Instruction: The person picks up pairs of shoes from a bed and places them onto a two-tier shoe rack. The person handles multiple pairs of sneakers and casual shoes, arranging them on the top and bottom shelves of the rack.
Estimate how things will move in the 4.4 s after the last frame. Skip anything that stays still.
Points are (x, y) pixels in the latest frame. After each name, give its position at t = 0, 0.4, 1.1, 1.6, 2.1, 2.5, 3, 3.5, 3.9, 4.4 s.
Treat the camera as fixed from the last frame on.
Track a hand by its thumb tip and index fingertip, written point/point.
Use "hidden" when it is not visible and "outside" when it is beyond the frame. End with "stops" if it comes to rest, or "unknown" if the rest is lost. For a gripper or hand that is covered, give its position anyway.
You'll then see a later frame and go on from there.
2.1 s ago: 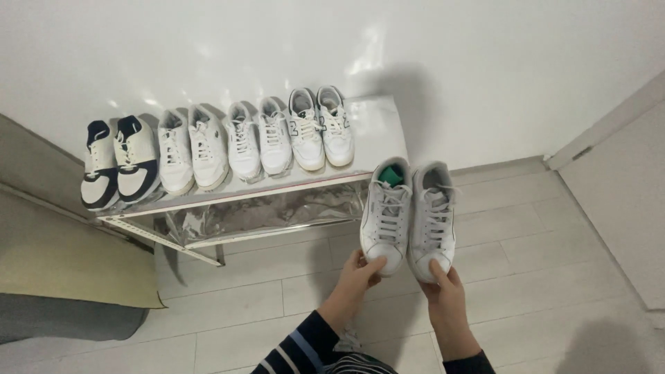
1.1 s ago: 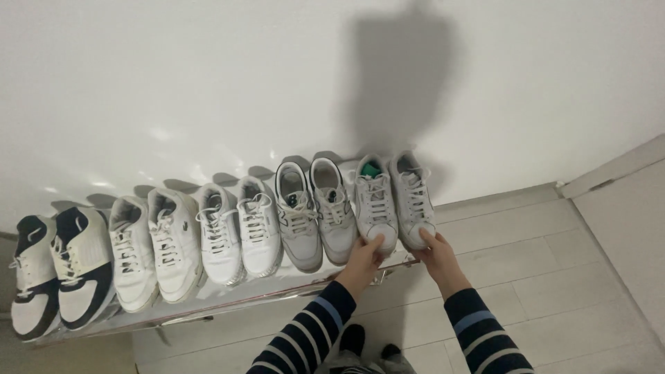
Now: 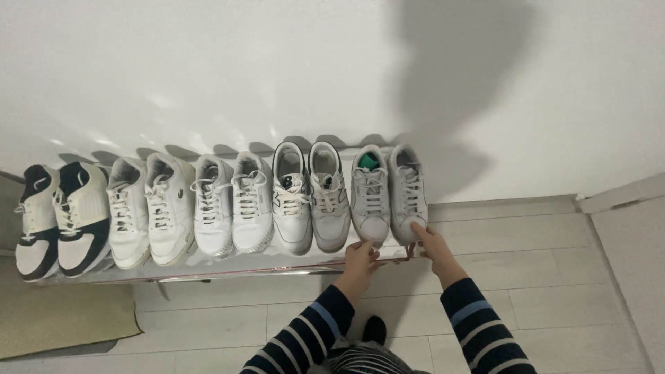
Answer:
left hand: (376, 241)/(363, 244) (380, 241)/(368, 217) (366, 246)/(356, 217) (365, 241)/(356, 216) (372, 253)/(360, 231) (384, 276)/(368, 249) (372, 331)/(374, 297) outside outside outside
right hand: (409, 218)/(425, 227) (403, 219)/(422, 222) (395, 222)/(415, 224) (403, 222)/(418, 223) (396, 250)/(411, 230) (399, 272)/(414, 245) (391, 338)/(421, 316) outside outside outside

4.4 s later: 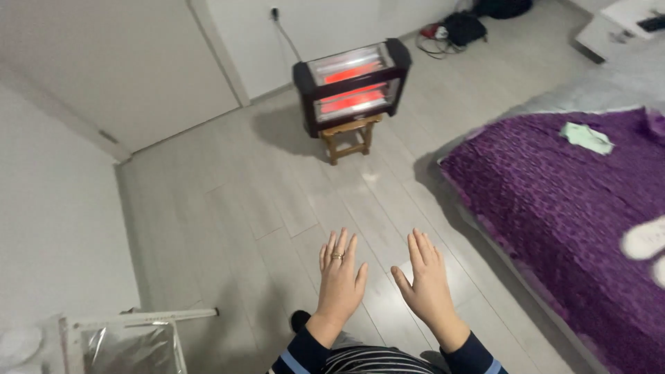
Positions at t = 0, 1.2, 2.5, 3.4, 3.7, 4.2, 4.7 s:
white canvas shoe with side tag: (646, 238) (646, 238) (646, 238) (650, 239) outside (641, 198) (558, 184)
white canvas shoe: (659, 270) (659, 270) (659, 270) outside outside outside (577, 188)
left hand: (365, 263)/(356, 236) (613, 274)/(622, 250) (632, 253)/(614, 243) (653, 248)/(624, 246) outside/(641, 236) (644, 212)/(625, 215) (576, 211)/(555, 209)
right hand: (392, 268)/(410, 235) (635, 302)/outside (664, 285)/(652, 294) outside outside outside (620, 215)/(601, 208)

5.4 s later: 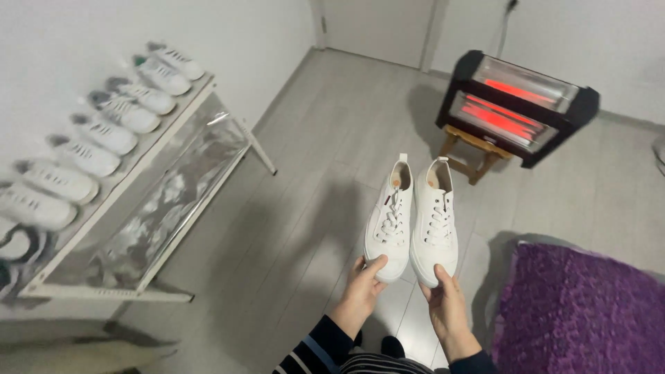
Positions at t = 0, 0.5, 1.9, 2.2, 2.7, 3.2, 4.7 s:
white canvas shoe with side tag: (390, 221) (314, 254) (130, 311) (114, 291) (107, 265) (113, 267) (99, 273)
white canvas shoe: (434, 223) (354, 228) (163, 276) (152, 260) (139, 241) (139, 245) (136, 249)
left hand: (386, 258)/(377, 249) (336, 289)/(327, 287) (163, 320)/(175, 328) (150, 300)/(160, 306) (124, 264)/(133, 277) (119, 262)/(127, 276) (173, 296)/(154, 292)
right hand: (438, 268)/(438, 255) (381, 260)/(374, 251) (192, 281)/(201, 282) (180, 265)/(191, 267) (159, 242)/(166, 243) (148, 244)/(159, 244) (204, 271)/(204, 250)

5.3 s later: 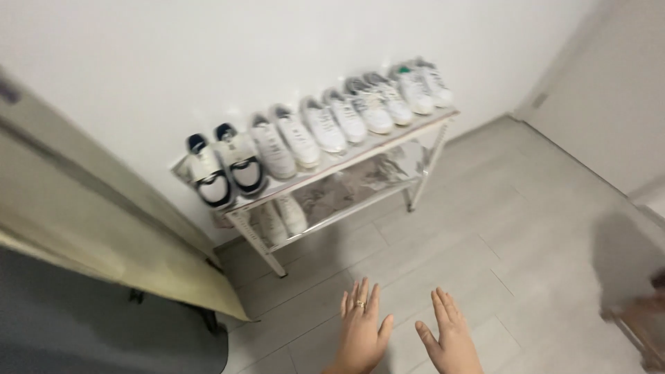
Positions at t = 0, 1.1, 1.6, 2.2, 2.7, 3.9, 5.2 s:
left hand: (391, 316)/(378, 286) outside outside outside outside outside outside
right hand: (418, 324)/(434, 292) outside outside outside outside outside outside

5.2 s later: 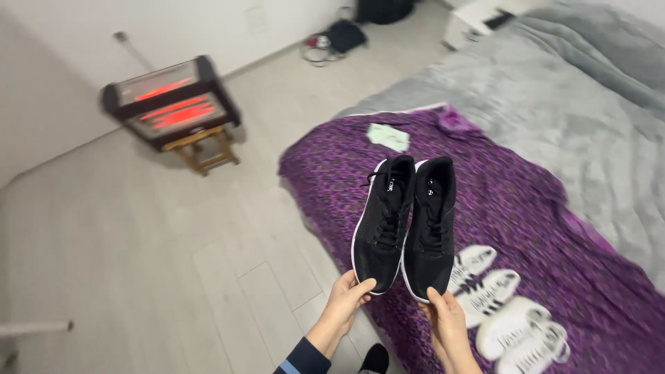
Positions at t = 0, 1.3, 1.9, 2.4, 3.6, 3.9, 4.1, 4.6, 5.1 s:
black sneaker with loose lace: (382, 224) outside outside outside outside outside outside outside outside
black sneaker with white sole: (429, 230) outside outside outside outside outside outside outside outside
left hand: (375, 281)/(374, 273) outside outside outside outside outside outside outside outside
right hand: (429, 290)/(425, 283) outside/(131, 373) outside outside outside outside outside outside outside

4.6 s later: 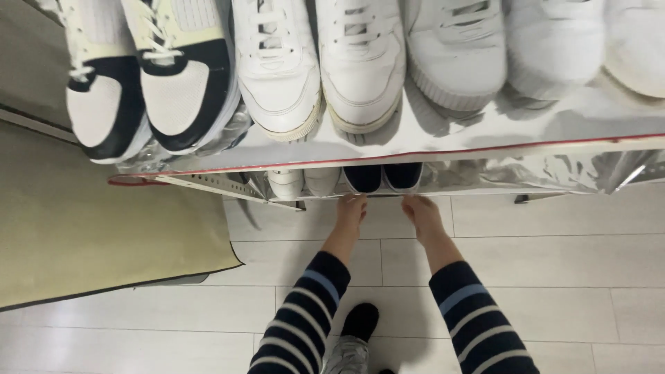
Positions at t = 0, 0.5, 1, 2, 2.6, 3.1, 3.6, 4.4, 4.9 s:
left hand: (369, 197)/(362, 195) (418, 316)/(404, 292) outside outside outside outside outside outside outside
right hand: (404, 195)/(407, 195) (438, 319)/(457, 291) outside outside outside outside outside outside outside

